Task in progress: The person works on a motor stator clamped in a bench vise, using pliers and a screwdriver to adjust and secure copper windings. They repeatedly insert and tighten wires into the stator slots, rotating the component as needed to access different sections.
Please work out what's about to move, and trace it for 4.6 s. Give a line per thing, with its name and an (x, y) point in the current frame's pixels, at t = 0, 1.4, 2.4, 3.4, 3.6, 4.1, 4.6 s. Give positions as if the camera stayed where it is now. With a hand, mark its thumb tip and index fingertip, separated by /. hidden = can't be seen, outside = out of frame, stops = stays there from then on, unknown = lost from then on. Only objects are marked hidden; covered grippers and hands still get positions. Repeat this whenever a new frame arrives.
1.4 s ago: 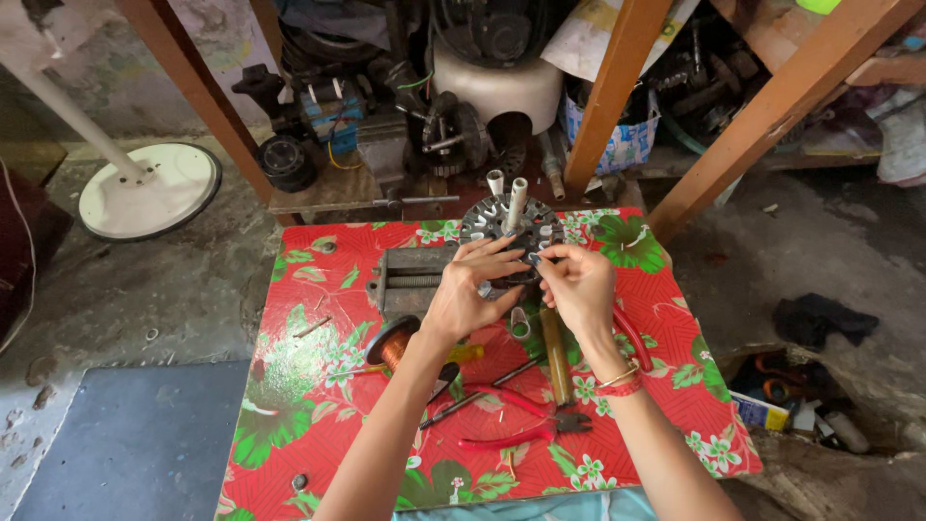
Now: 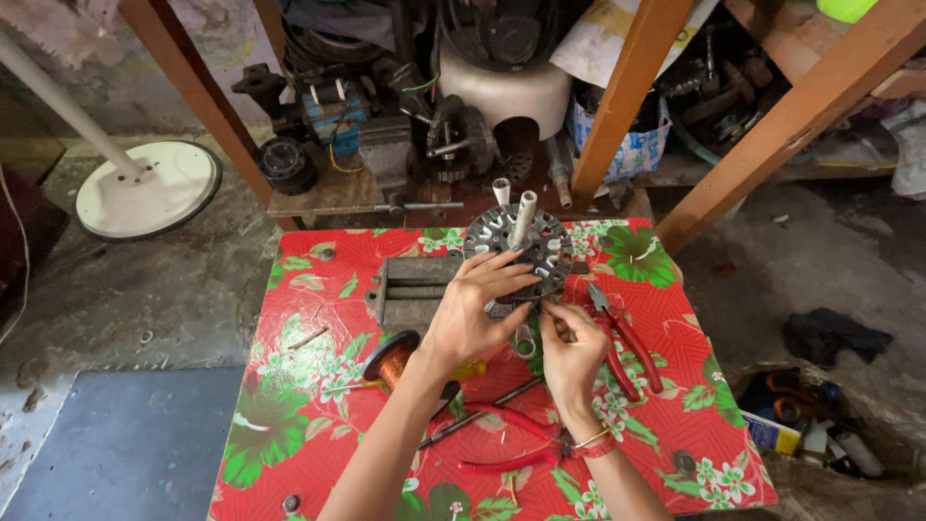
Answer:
yellow-handled screwdriver: (460, 372) (460, 372) (460, 372) (460, 372) (460, 372) (391, 393) (532, 357)
thin copper wire strand: (544, 302) (521, 286) (559, 302) (545, 307) (541, 317) hidden hidden
left hand: (523, 310)/(533, 279) (505, 316)/(518, 259) (514, 313)/(534, 272) (514, 313)/(534, 273) (529, 307)/(534, 273) (533, 302)/(533, 274) (535, 300)/(535, 273)
right hand: (546, 315)/(545, 304) (541, 327)/(529, 278) (564, 302)/(562, 291) (547, 310)/(546, 302) (549, 328)/(543, 317) (514, 381)/(495, 350) (571, 368)/(567, 343)

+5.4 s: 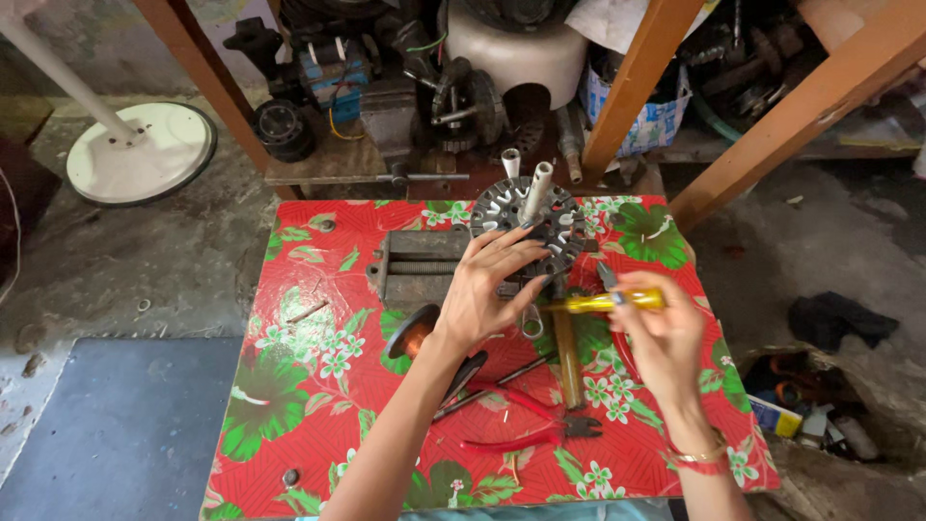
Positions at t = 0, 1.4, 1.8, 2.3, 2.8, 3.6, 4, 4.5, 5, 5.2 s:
yellow-handled screwdriver: (596, 302) (649, 209) (658, 188) (673, 189) (683, 210) (683, 244) (683, 243) (700, 236) (656, 264) (638, 277)
right hand: (619, 301)/(623, 279) (607, 212)/(601, 208) (591, 214)/(587, 207) (582, 225)/(573, 222) (589, 228)/(581, 227) (595, 242)/(585, 242) (598, 242)/(585, 242) (620, 270)/(616, 276) (577, 293)/(586, 276) (556, 292)/(558, 279)

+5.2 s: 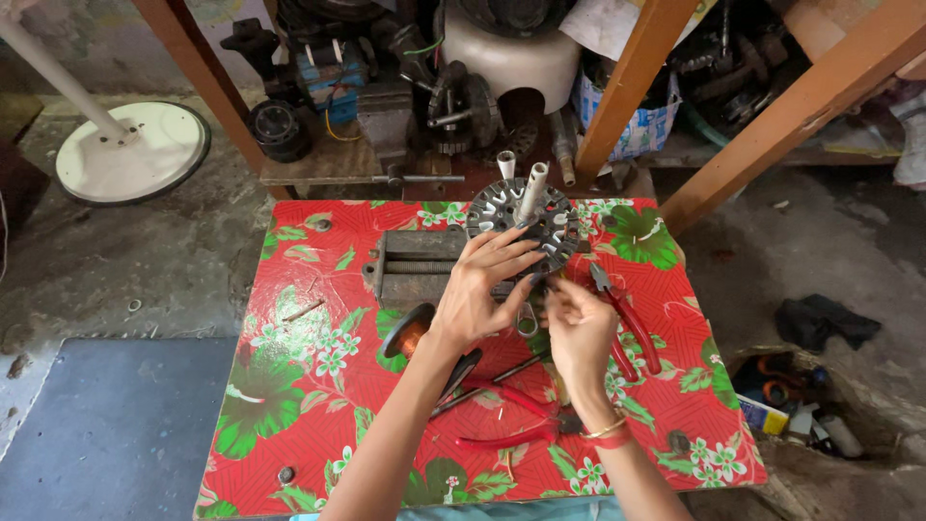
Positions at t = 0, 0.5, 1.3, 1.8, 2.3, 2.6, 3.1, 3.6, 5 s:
yellow-handled screwdriver: (628, 274) (578, 303) stops
thin copper wire strand: (548, 282) (532, 287) (533, 284) (536, 256) (550, 248) (565, 268) (548, 285) (528, 285) (527, 296)
right hand: (549, 293)/(551, 281) (537, 297)/(535, 285) (546, 294)/(531, 279) (577, 250)/(544, 248) (592, 237)/(562, 237) (575, 267)/(573, 256) (552, 289)/(549, 280) (546, 291)/(532, 287) (531, 298)/(532, 306)

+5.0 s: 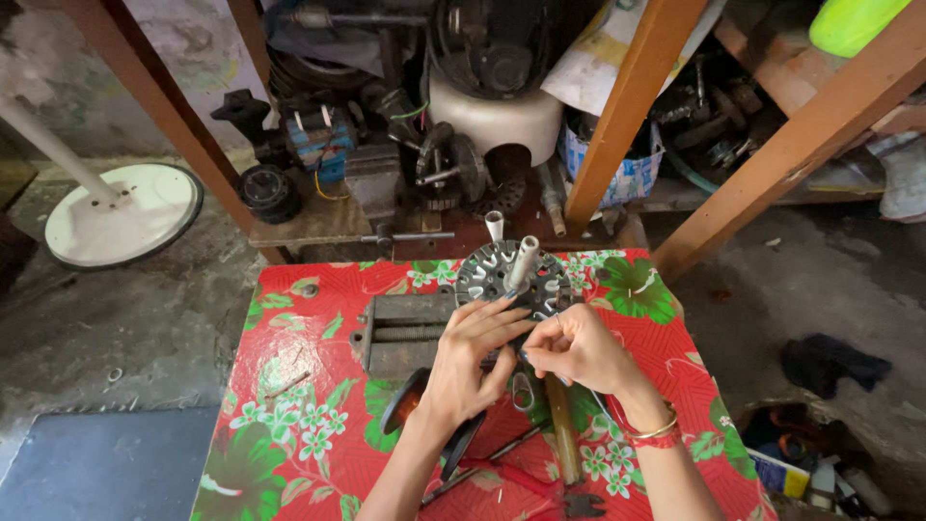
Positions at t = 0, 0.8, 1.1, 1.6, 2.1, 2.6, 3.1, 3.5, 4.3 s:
thin copper wire strand: (524, 352) (523, 357) (539, 383) (537, 380) (535, 403) (559, 352) (551, 340) (563, 325) (557, 346)
left hand: (507, 348)/(528, 320) (521, 359)/(532, 320) (525, 355)/(531, 322) (530, 352)/(532, 323) (533, 353)/(532, 321) (532, 351)/(533, 322) (516, 359)/(534, 334) (522, 356)/(528, 324) (522, 355)/(530, 312)
right hand: (528, 354)/(529, 363) (534, 359)/(529, 364) (552, 375)/(541, 377) (545, 378)/(539, 387) (631, 414)/(568, 404) (630, 368)/(552, 308) (566, 361)/(531, 300) (575, 346)/(545, 290) (567, 350)/(563, 363)

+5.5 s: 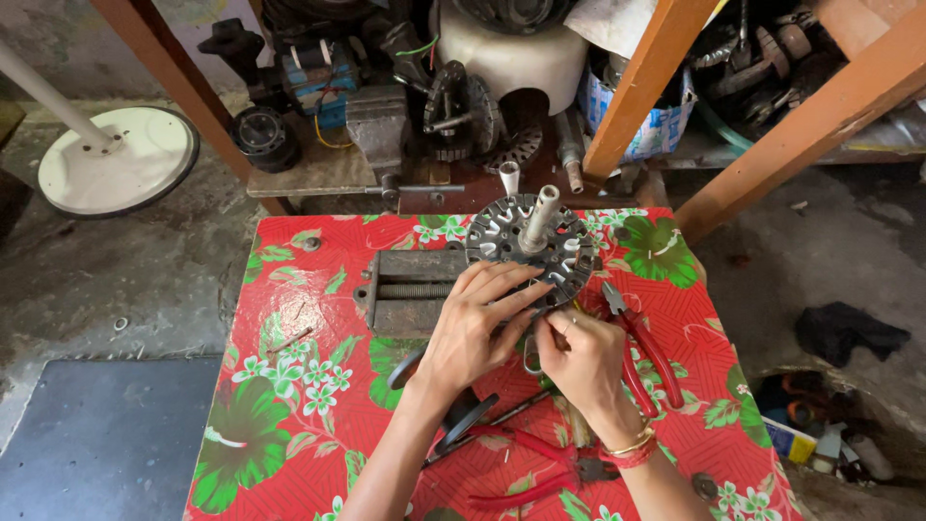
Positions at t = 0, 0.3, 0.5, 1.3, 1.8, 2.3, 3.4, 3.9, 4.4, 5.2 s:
thin copper wire strand: (543, 317) (539, 317) (531, 319) (535, 324) (536, 313) (526, 308) (525, 316) (525, 316) (524, 317) (526, 340)
left hand: (531, 315)/(544, 282) (530, 317)/(545, 283) (516, 331)/(544, 282) (533, 322)/(543, 274) (528, 327)/(541, 276) (527, 329)/(536, 266) (523, 320)/(537, 268) (527, 324)/(537, 270) (528, 325)/(538, 271) (533, 330)/(535, 270)
right hand: (542, 318)/(551, 328) (541, 319)/(548, 321) (536, 326)/(536, 321) (550, 330)/(544, 318) (556, 327)/(541, 309) (544, 332)/(524, 303) (544, 343)/(524, 314) (545, 344)/(522, 310) (545, 347)/(522, 313) (549, 356)/(524, 347)

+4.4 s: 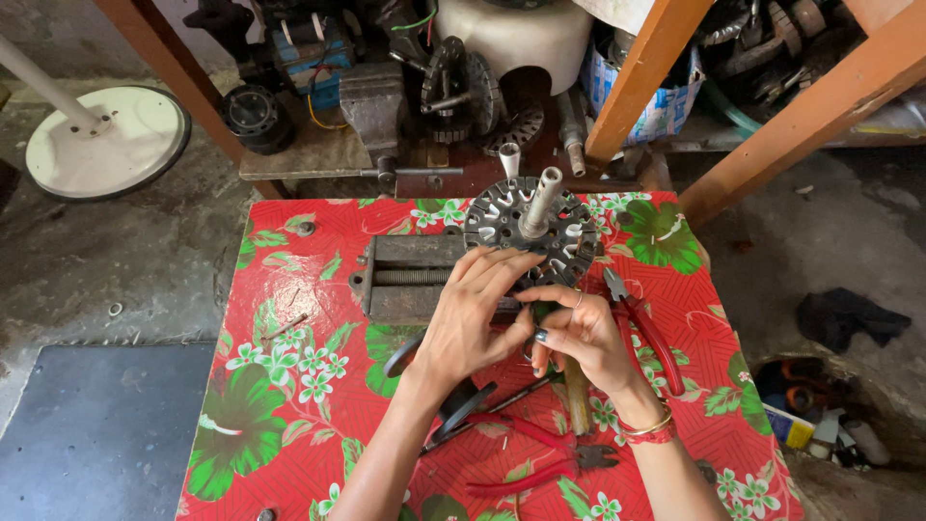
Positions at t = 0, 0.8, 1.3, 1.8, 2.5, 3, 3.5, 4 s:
thin copper wire strand: (524, 304) (525, 327) (522, 340) (523, 341) (523, 342) (534, 301) (532, 301) (537, 285)
right hand: (544, 334)/(521, 299) (548, 344)/(523, 334) (545, 344)/(524, 345) (545, 344)/(527, 346) (548, 346)/(527, 347) (554, 318)/(531, 286) (557, 323)/(532, 287) (555, 317)/(540, 259)

